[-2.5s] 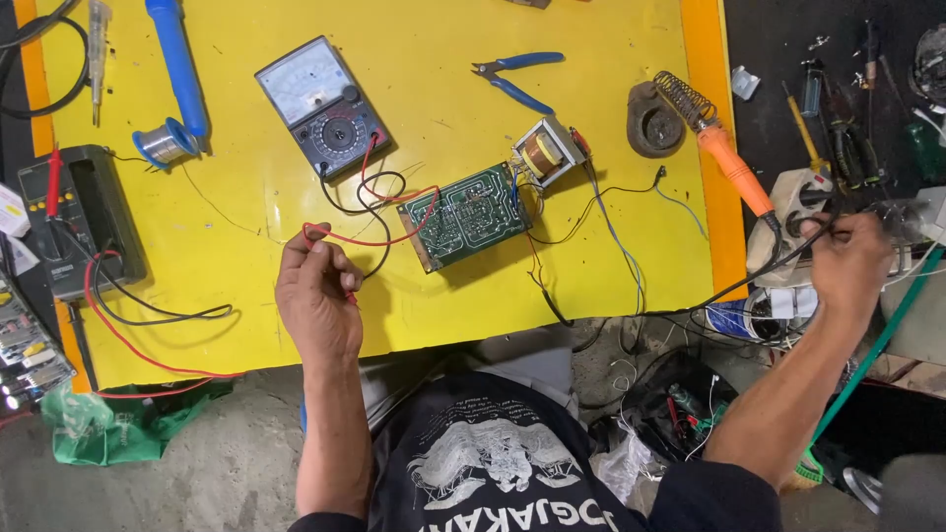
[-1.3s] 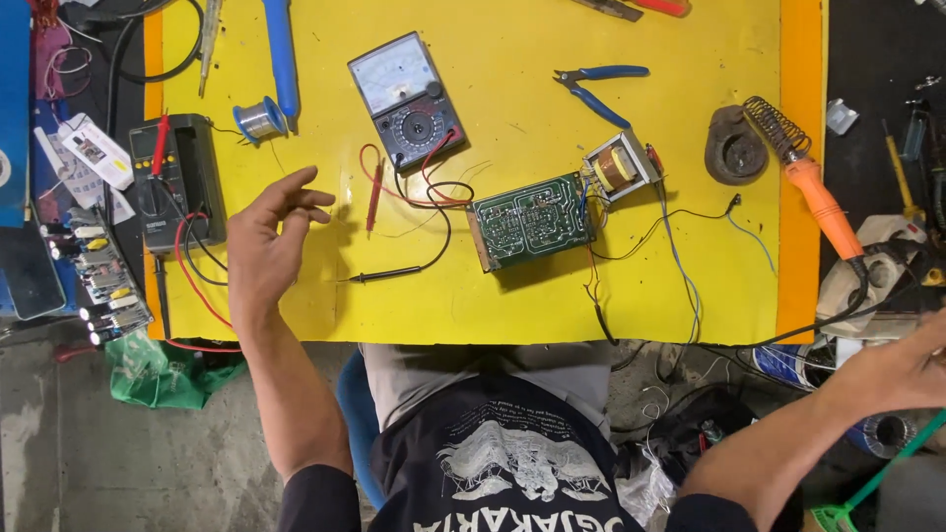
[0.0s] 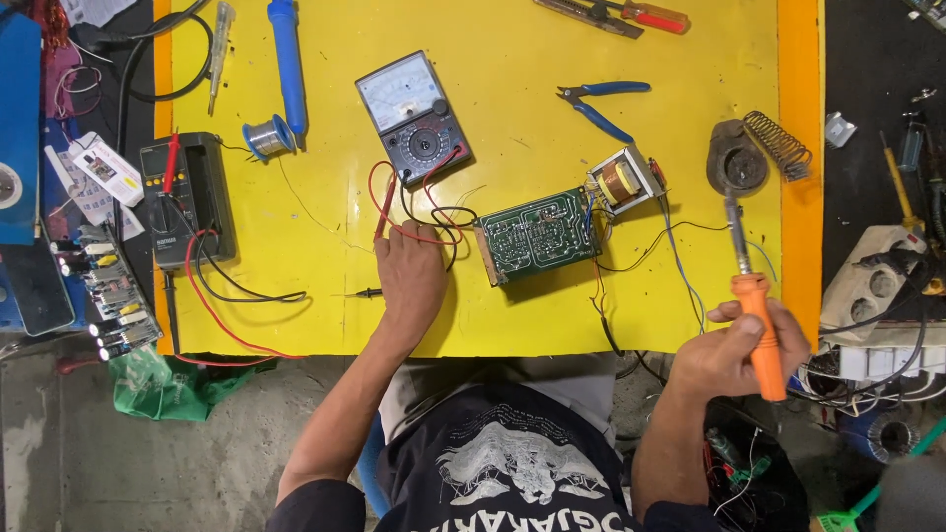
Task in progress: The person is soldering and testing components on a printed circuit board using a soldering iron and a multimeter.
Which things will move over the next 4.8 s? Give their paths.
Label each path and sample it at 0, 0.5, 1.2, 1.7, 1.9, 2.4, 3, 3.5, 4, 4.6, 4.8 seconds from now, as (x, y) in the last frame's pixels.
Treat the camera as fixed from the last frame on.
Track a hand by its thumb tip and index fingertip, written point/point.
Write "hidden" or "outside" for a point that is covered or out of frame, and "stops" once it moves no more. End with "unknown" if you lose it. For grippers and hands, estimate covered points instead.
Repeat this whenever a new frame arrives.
orange soldering iron: (752, 303) (608, 308) (558, 313) (562, 303) (563, 302) (615, 284) (613, 290) (613, 284) stops
solder wire strand: (315, 219) (279, 222) (319, 170) (360, 190) (360, 204) (337, 219) (340, 207) (331, 198) stops
left hand: (414, 248)/(425, 241) (374, 274)/(386, 269) (456, 300)/(460, 300) (492, 311)/(495, 281) (517, 315)/(522, 304) (472, 268)/(471, 271) (479, 250)/(480, 253) (482, 249)/(479, 256) (491, 253)/(485, 258) stops
right hand: (756, 318)/(769, 313) (570, 328)/(583, 317) (515, 334)/(538, 327) (532, 315)/(547, 310) (533, 316)/(549, 309) (609, 294)/(623, 270) (606, 287)/(614, 272) (604, 280)/(608, 268) (599, 282)/(604, 267) stops

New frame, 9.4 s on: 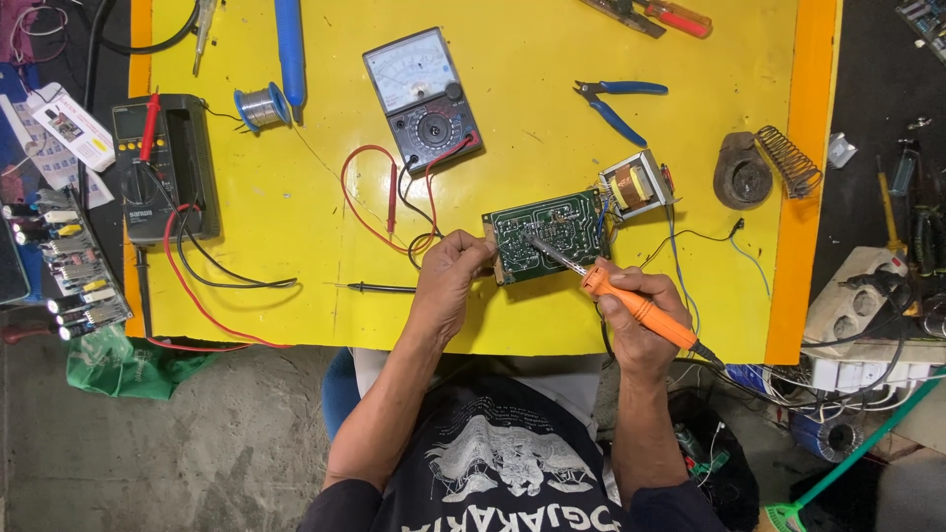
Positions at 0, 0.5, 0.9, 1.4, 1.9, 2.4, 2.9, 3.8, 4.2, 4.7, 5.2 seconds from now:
orange soldering iron: (610, 291) (606, 291) (606, 291) (606, 290) (606, 289) (609, 287) (627, 293) (599, 308) (594, 309) (591, 321) (582, 319)
right hand: (604, 294)/(618, 283) (596, 288)/(605, 277) (594, 290)/(607, 277) (596, 287)/(605, 276) (597, 285)/(607, 273) (602, 285)/(608, 272) (621, 293)/(633, 275) (587, 308)/(599, 299) (582, 310)/(595, 301) (576, 320)/(590, 310) (567, 319)/(579, 309)

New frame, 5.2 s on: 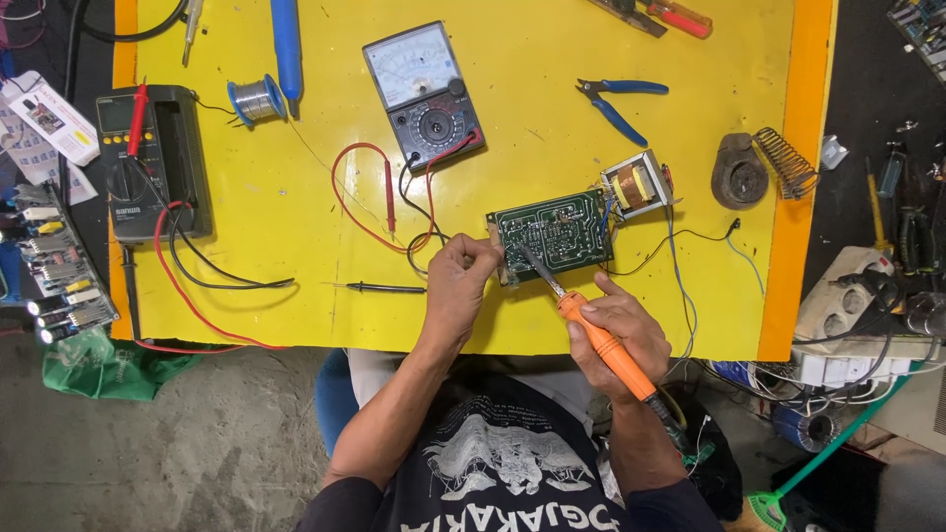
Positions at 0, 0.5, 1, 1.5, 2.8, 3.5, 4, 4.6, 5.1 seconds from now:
orange soldering iron: (585, 321) (587, 321) (612, 327) (646, 329) (633, 305) (628, 295) (625, 292) stops
solder wire strand: (346, 194) (347, 194) (349, 198) (355, 198) (366, 194) stops
right hand: (570, 321)/(583, 311) (572, 323)/(584, 312) (595, 325)/(606, 314) (621, 328)/(632, 317) (600, 311)/(610, 295) (604, 297)/(610, 280) (606, 293)/(612, 279) (616, 287)/(618, 271) (612, 290)/(617, 272)

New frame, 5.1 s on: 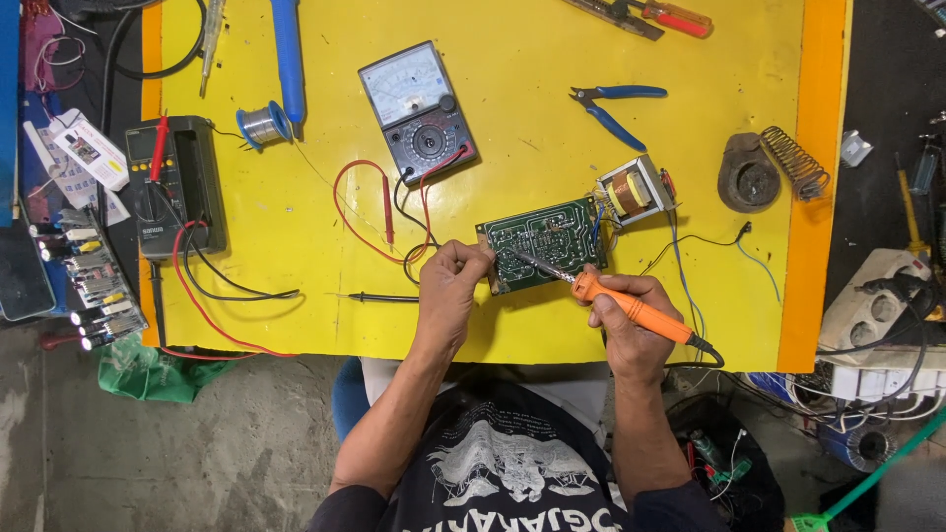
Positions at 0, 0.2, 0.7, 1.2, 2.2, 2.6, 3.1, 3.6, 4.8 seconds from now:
orange soldering iron: (605, 294) (603, 294) (602, 294) (657, 307) (846, 273) (849, 262) (821, 235) (824, 223) (824, 223)
red analog multimeter probe: (387, 210) (387, 210) (387, 210) (387, 210) (387, 210) (387, 210) (387, 210) (387, 210) (450, 301)
black analog multimeter probe: (384, 297) (384, 297) (384, 297) (384, 297) (384, 297) (384, 297) (384, 297) (384, 297) (577, 280)
solder wire strand: (349, 207) (349, 207) (349, 208) (348, 212) (348, 217) (339, 221) (302, 250) (286, 169) (330, 223)
left hand: (495, 256)/(490, 264) (496, 257)/(491, 265) (488, 255)/(482, 262) (484, 255)/(480, 261) (482, 257)/(477, 275) (445, 262)/(444, 270) (99, 223)/(114, 235) (347, 197)/(341, 198) (490, 281)/(484, 263)
right hand: (600, 299)/(606, 280) (601, 297)/(606, 279) (600, 297)/(605, 281) (652, 308)/(659, 295) (852, 264)/(859, 269) (852, 251)/(864, 254) (819, 233)/(823, 227) (391, 336)/(389, 326) (553, 273)/(586, 263)

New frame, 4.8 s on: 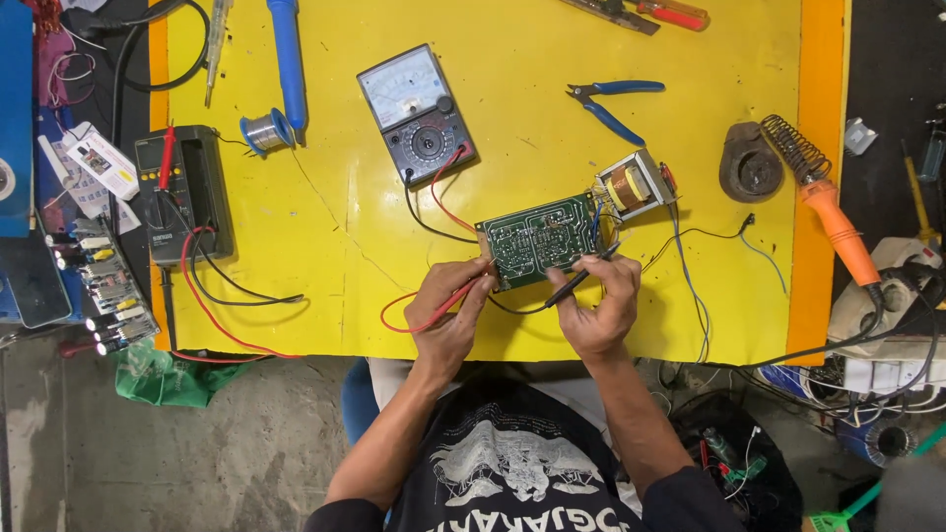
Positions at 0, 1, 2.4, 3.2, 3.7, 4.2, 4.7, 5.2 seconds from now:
red analog multimeter probe: (451, 301) (459, 277) stops
black analog multimeter probe: (578, 278) (547, 297) stops
left hand: (490, 281)/(483, 263) (490, 261)/(482, 245) stops
right hand: (553, 271)/(586, 261) (526, 284)/(523, 264) stops

